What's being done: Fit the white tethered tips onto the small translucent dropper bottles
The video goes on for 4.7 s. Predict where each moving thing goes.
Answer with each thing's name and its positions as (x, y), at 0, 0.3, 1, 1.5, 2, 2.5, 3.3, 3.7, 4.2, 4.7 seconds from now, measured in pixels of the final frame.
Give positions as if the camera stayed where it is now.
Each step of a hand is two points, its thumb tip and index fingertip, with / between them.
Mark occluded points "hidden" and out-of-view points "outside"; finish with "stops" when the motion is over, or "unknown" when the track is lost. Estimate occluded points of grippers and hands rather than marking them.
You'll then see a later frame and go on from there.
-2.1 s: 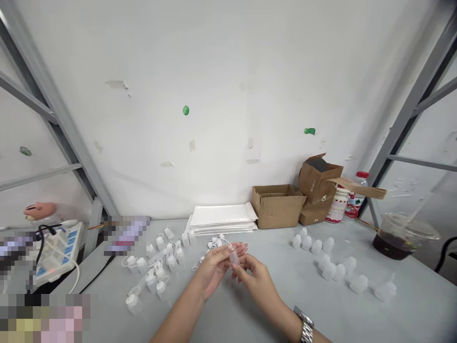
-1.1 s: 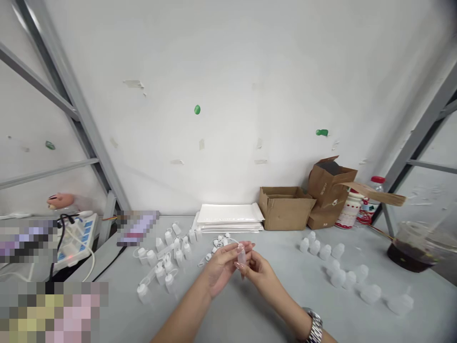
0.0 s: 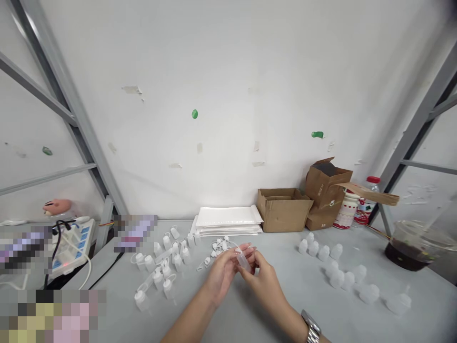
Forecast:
left hand: (238, 253)/(248, 244) (238, 253)/(248, 245) (236, 251)/(248, 244) (235, 249)/(247, 243) (232, 240)/(246, 240) (243, 249)/(248, 246) (239, 250)/(249, 256) (240, 251)/(249, 251) (239, 247)/(247, 245) (238, 243)/(245, 244)
right hand: (239, 264)/(246, 268) (241, 265)/(248, 271) (236, 265)/(249, 270) (239, 262)/(247, 275) (236, 265)/(246, 268) (246, 266)/(247, 274) (242, 270)/(240, 283) (243, 266)/(239, 278) (243, 264)/(242, 275) (243, 260)/(246, 273)

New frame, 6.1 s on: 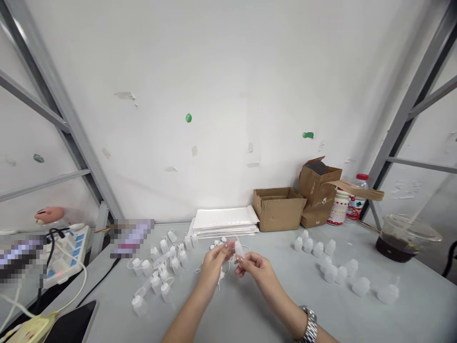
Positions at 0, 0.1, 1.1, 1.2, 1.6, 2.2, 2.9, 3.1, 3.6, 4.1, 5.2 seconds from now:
small translucent dropper bottle: (240, 252) (249, 245) (240, 254) (238, 258) (236, 262) (236, 262) (238, 259) (239, 260) (234, 260) (238, 258) (245, 260)
white tethered tip: (236, 244) (248, 236) (234, 246) (232, 250) (230, 255) (230, 255) (232, 252) (232, 253) (230, 250) (231, 251) (238, 253)
left hand: (228, 242)/(234, 241) (220, 242)/(221, 241) (231, 248)/(228, 244) (233, 251)/(229, 245) (231, 248)/(228, 244) (230, 246)/(228, 246) (231, 246)/(236, 244) (232, 247)/(235, 246) (231, 246)/(234, 243) (232, 248)/(234, 245) (238, 249)/(240, 245)
right hand: (239, 256)/(241, 266) (246, 247)/(247, 257) (237, 259)/(240, 262) (236, 262)/(240, 265) (233, 266)/(240, 270) (238, 268)/(242, 271) (237, 265)/(244, 270) (240, 265)/(244, 270) (238, 258)/(236, 272) (238, 257)/(240, 265) (247, 247)/(240, 265)

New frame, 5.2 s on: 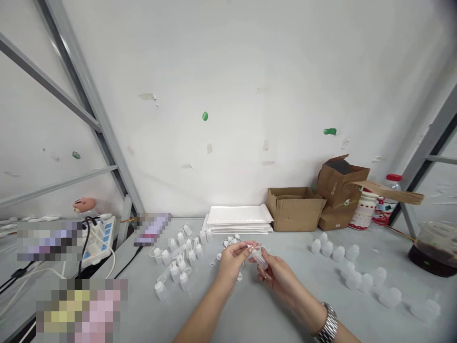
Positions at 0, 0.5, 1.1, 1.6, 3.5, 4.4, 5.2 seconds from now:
small translucent dropper bottle: (260, 258) (255, 256) (250, 256) (261, 255) (256, 253) stops
left hand: (253, 247)/(254, 242) (249, 244)/(251, 241) (228, 270)/(218, 252) outside outside/(140, 342) (250, 242)/(250, 241) (245, 242)/(251, 237)
right hand: (262, 245)/(255, 262) (257, 253)/(256, 263) (258, 251)/(253, 268) (265, 250)/(269, 276) (261, 251)/(255, 266) (254, 257)/(257, 257) (252, 260)/(252, 256)

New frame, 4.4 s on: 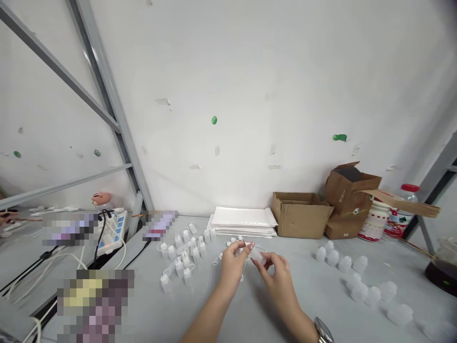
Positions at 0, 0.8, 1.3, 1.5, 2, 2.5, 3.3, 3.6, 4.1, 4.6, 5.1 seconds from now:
small translucent dropper bottle: (257, 255) (254, 256) (255, 255) (258, 254) (258, 252) (257, 256) (256, 248) (256, 245) (254, 259) (247, 255) (248, 253)
left hand: (253, 243)/(253, 243) (248, 243)/(254, 239) (246, 241)/(252, 241) (248, 243)/(255, 243) (247, 242)/(251, 239) (238, 276)/(234, 273) (240, 250)/(249, 250) (264, 246)/(268, 245) (262, 265)/(264, 259) (252, 252)/(255, 244) (254, 250)/(253, 236)
right hand: (256, 259)/(258, 259) (254, 262)/(254, 258) (255, 258)/(256, 258) (259, 257)/(256, 265) (264, 253)/(259, 256) (259, 256)/(258, 253) unknown

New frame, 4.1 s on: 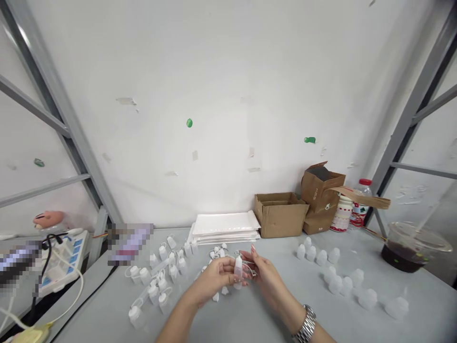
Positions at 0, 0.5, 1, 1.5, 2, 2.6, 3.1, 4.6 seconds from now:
white tethered tip: (239, 260) (232, 254) (232, 253) (240, 263) stops
left hand: (246, 278)/(249, 269) (236, 265)/(239, 253) (237, 262)/(237, 245) (239, 270)/(244, 253) (236, 269)/(247, 255) (232, 269)/(247, 258) (227, 266)/(244, 255) (223, 270)/(243, 256)
right hand: (251, 249)/(240, 255) (249, 255)/(241, 263) (247, 261)/(243, 267) (253, 256)/(253, 270) (258, 253)/(255, 269) (253, 257)/(254, 272) (253, 256)/(253, 271) (250, 255)/(250, 271)

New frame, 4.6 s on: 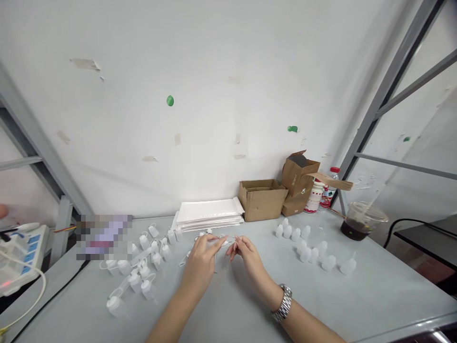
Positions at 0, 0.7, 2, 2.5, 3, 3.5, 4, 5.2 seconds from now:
small translucent dropper bottle: (222, 247) (227, 251) hidden hidden (226, 251) (226, 249) (167, 283) (108, 290)
white tethered tip: (226, 242) (231, 245) (231, 248) (231, 249) (229, 248) (229, 245) (168, 277) (105, 282)
left hand: (208, 251)/(227, 237) (211, 261)/(230, 242) (211, 265)/(231, 248) (209, 265)/(231, 248) (214, 259)/(230, 240) (219, 256)/(233, 238) (166, 282)/(171, 268) (113, 290)/(112, 277)
right hand: (234, 235)/(234, 249) (235, 238)/(236, 251) (233, 241)/(236, 252) (233, 241)/(235, 252) (233, 241)/(235, 255) (236, 235)/(235, 253) (236, 238)/(236, 258) (219, 258)/(226, 273)

